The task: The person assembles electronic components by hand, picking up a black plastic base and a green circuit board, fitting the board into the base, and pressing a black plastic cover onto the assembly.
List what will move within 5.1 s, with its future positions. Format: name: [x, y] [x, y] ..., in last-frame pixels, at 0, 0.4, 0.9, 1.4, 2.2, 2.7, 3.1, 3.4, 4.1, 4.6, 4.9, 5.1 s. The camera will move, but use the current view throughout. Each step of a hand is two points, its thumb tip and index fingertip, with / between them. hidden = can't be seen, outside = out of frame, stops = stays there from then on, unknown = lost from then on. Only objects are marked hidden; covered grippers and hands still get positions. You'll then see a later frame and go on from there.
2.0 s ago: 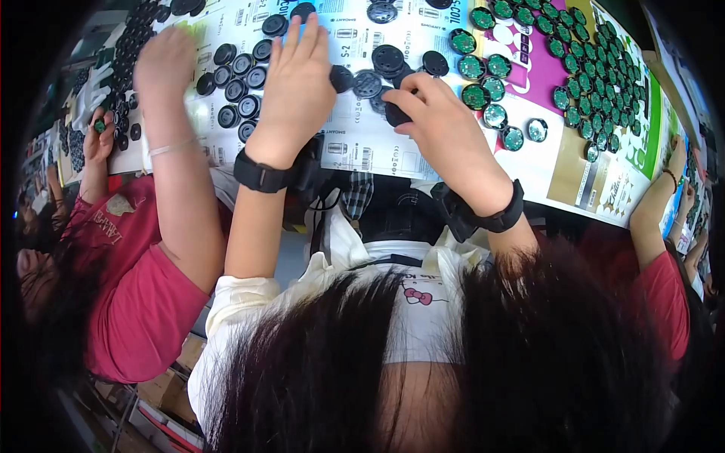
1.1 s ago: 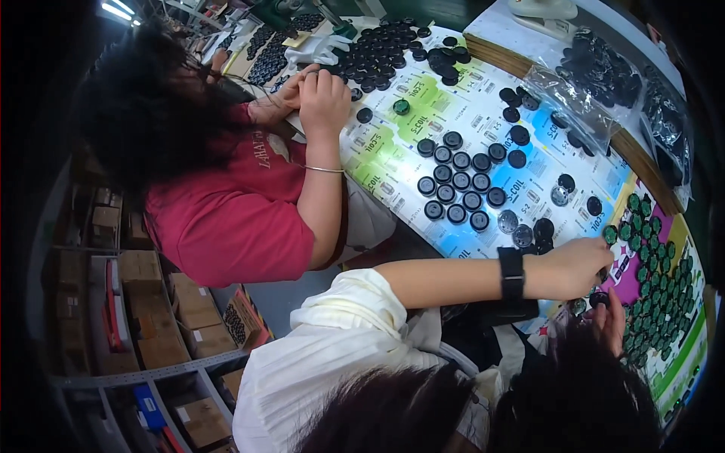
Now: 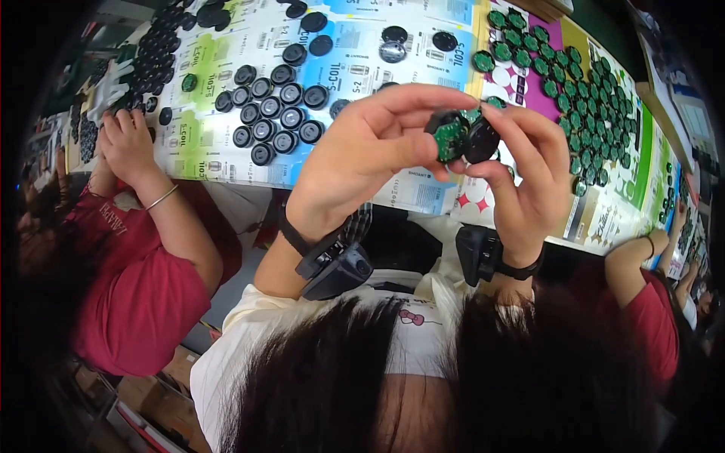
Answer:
black round plastic cover: [481, 139] [459, 157] [470, 162] [463, 158] [358, 64] [330, 45] stops
black base with green circuit board: [449, 137] [445, 150] [457, 156] [456, 147] [357, 61] [330, 44] stops
black round plastic cover: hidden hidden [394, 100] [394, 100] [394, 100] [445, 112] [558, 146] [553, 154] [535, 190] [523, 187] [514, 177] [502, 183]
black base with green circuit board: hidden hidden hidden hidden hidden hidden [515, 73] [541, 147] [517, 180] [514, 177] [506, 167] [498, 172]
left hand: [437, 144]/[469, 104] [435, 160]/[467, 116] [448, 174]/[477, 118] [466, 162]/[473, 129] [345, 79]/[356, 61] [480, 57]/[463, 35] [511, 82]/[503, 67] [527, 148]/[538, 123] [492, 161]/[512, 118] [501, 170]/[514, 123] [485, 158]/[505, 122] [493, 173]/[506, 141]
right hand: [467, 158]/[489, 107] [444, 184]/[466, 123] [450, 187]/[485, 127] [456, 169]/[485, 126] [405, 99]/[394, 74] [444, 118]/[438, 94] [553, 147]/[556, 124] [540, 149]/[552, 120] [494, 187]/[541, 147] [481, 190]/[532, 146] [482, 181]/[527, 142] [476, 174]/[511, 146]

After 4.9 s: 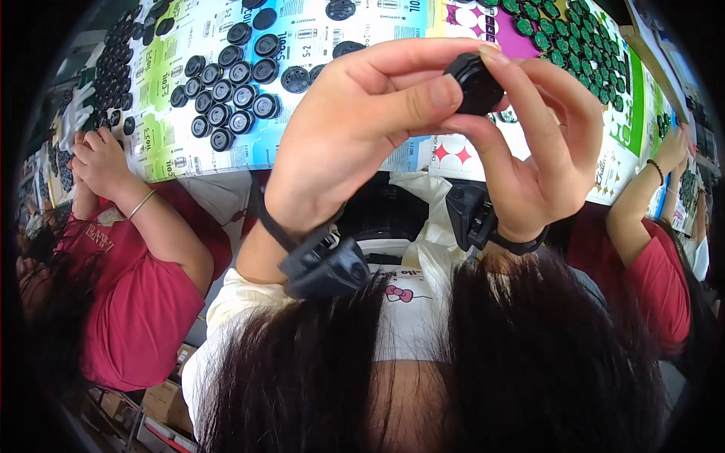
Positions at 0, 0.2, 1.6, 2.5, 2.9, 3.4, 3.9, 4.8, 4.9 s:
black round plastic cover: [479, 87] [465, 100] [279, 48] [279, 48] [279, 48] hidden hidden hidden hidden
black base with green circuit board: [466, 76] [456, 87] [279, 46] [279, 46] [279, 46] hidden hidden hidden hidden
black round plastic cover: hidden hidden [519, 63] [464, 84] [466, 102] [469, 105] [469, 107] [408, 110] [424, 97]
black base with green circuit board: hidden hidden hidden [443, 80] [447, 91] [449, 93] [451, 97] [408, 101] [423, 92]
left hand: [446, 83]/[472, 49] [462, 104]/[475, 68] [441, 55]/[432, 41] [431, 84]/[462, 51] [430, 96]/[456, 48] [438, 102]/[466, 51] [435, 105]/[462, 58] [415, 103]/[433, 85] [406, 100]/[436, 83]
right hand: [454, 121]/[499, 62] [446, 114]/[481, 70] [531, 64]/[536, 50] [460, 107]/[479, 55] [452, 144]/[487, 59] [451, 152]/[488, 66] [451, 152]/[485, 69] [424, 123]/[433, 68] [471, 111]/[487, 44]

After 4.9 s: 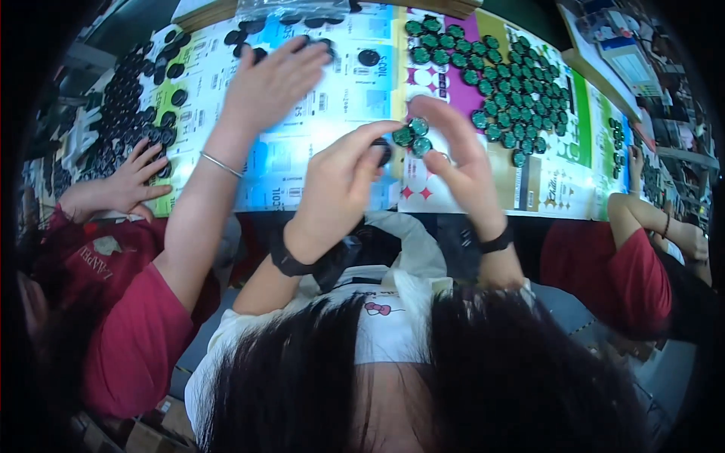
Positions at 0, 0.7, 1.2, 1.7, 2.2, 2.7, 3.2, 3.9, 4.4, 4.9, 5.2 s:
bunch of bases with green boards: [507, 87] hidden hidden [336, 88] [276, 115] [384, 80] hidden hidden hidden hidden hidden
small bunch of bases with green boards: [410, 131] [410, 131] [369, 129] [265, 135] [233, 145] [236, 141] hidden hidden hidden hidden hidden
small bunch of bases with green boards: hidden [423, 160] [423, 160] [423, 160] [423, 160] [423, 160] [428, 158] [413, 157] [416, 151] [386, 139] [364, 120]
black base with green circuit board: hidden hidden hidden hidden hidden hidden hidden [534, 104] [452, 80] [440, 80] [440, 80]
small bunch of bases with green boards: hidden hidden hidden hidden hidden hidden [508, 140] [508, 140] [508, 140] [504, 137] [470, 123]
left hand: [367, 156]/[389, 140] [236, 168]/[205, 143] [397, 181]/[401, 135] [293, 161]/[287, 125] [283, 163]/[261, 126] [398, 186]/[404, 132] [432, 210]/[454, 161] [413, 223]/[438, 178] [421, 227]/[443, 174] [403, 218]/[418, 158] [385, 195]/[394, 136]

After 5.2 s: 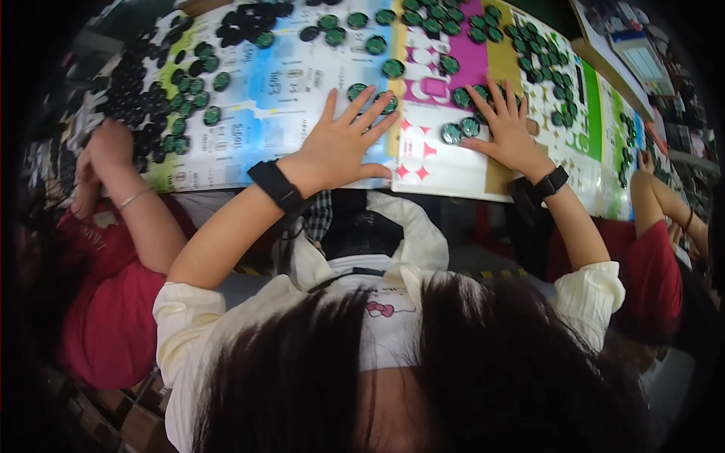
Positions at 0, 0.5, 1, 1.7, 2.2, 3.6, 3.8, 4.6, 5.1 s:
small bunch of bases with green boards: [478, 108] [418, 70] hidden hidden hidden hidden hidden hidden hidden
bunch of black round covers: [252, 20] [252, 20] [266, 27] [302, 125] [302, 125] [306, 120] [305, 114] [295, 117] [317, 110]
bunch of bases with green boards: hidden hidden hidden [325, 37] [325, 37] [361, 49] [372, 35] [371, 43] [400, 42]
left hand: [387, 172]/[399, 114] [316, 45]/[319, 27] [271, 39]/[268, 12] [287, 31]/[286, 7] [282, 58]/[282, 37] [307, 71]/[318, 43] [304, 103]/[301, 71] [290, 145]/[256, 91] [337, 158]/[325, 90]
right hand: [465, 142]/[471, 87] [423, 98]/[412, 42] [305, 90]/[283, 55] [341, 18]/outside [297, 48]/[291, 15] [356, 59]/[337, 24] [360, 94]/[330, 53] [378, 95]/[358, 34] [399, 109]/[386, 60]

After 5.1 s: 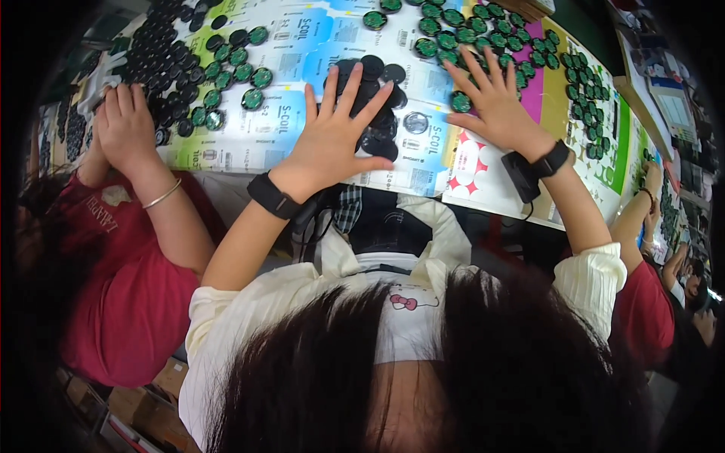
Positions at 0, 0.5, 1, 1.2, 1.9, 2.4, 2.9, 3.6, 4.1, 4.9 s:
black round plastic cover: hidden hidden hidden hidden hidden [426, 124] [447, 116] [474, 143] [471, 118] [471, 146]
black base with green circuit board: hidden hidden hidden hidden hidden hidden [437, 55] [451, 157] [448, 144] [444, 142]
bunch of black round covers: [372, 104] [394, 122] [390, 126] stops
bunch of bases with green boards: [462, 48] [433, 31] [406, 19] [406, 19] [406, 19] hidden hidden hidden hidden hidden
bunch of bases with green boards: [586, 91] [586, 91] [590, 89] [586, 94] [516, 74] stops
left hand: [386, 157]/[387, 85] [404, 186]/[423, 122] [399, 183]/[415, 129] [402, 179]/[418, 127] [410, 183]/[424, 128] [384, 74]/[395, 45] [440, 66]/[443, 50] [461, 156]/[461, 135] [464, 139]/[457, 125] [427, 152]/[438, 103]

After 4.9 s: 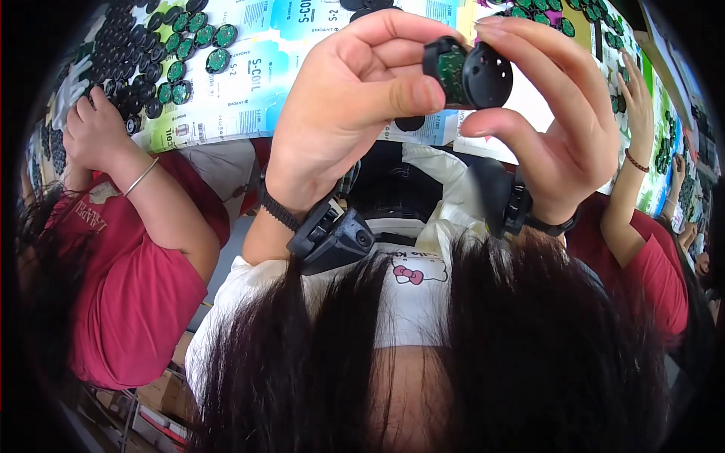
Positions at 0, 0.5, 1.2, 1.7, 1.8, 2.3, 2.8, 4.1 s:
black round plastic cover: [488, 76] [479, 79] [468, 85] [462, 77] [447, 69] [409, 54] hidden outside
black base with green circuit board: [449, 72] [457, 74] [450, 75] [447, 67] [436, 59] [406, 45] hidden outside
black round plastic cover: hidden hidden hidden hidden hidden hidden [384, 5] [442, 5]
left hand: [424, 83]/[438, 26] [455, 88]/[469, 39] [448, 86]/[473, 42] [436, 80]/[454, 44] [441, 83]/[456, 44] [406, 41]/[423, 23] outside [383, 1]/outside
right hand: [460, 114]/[488, 25] [445, 132]/[488, 26] [440, 136]/[476, 41] [455, 120]/[473, 45] [450, 107]/[466, 34] [423, 62]/[414, 16] [386, 11]/outside [435, 38]/outside

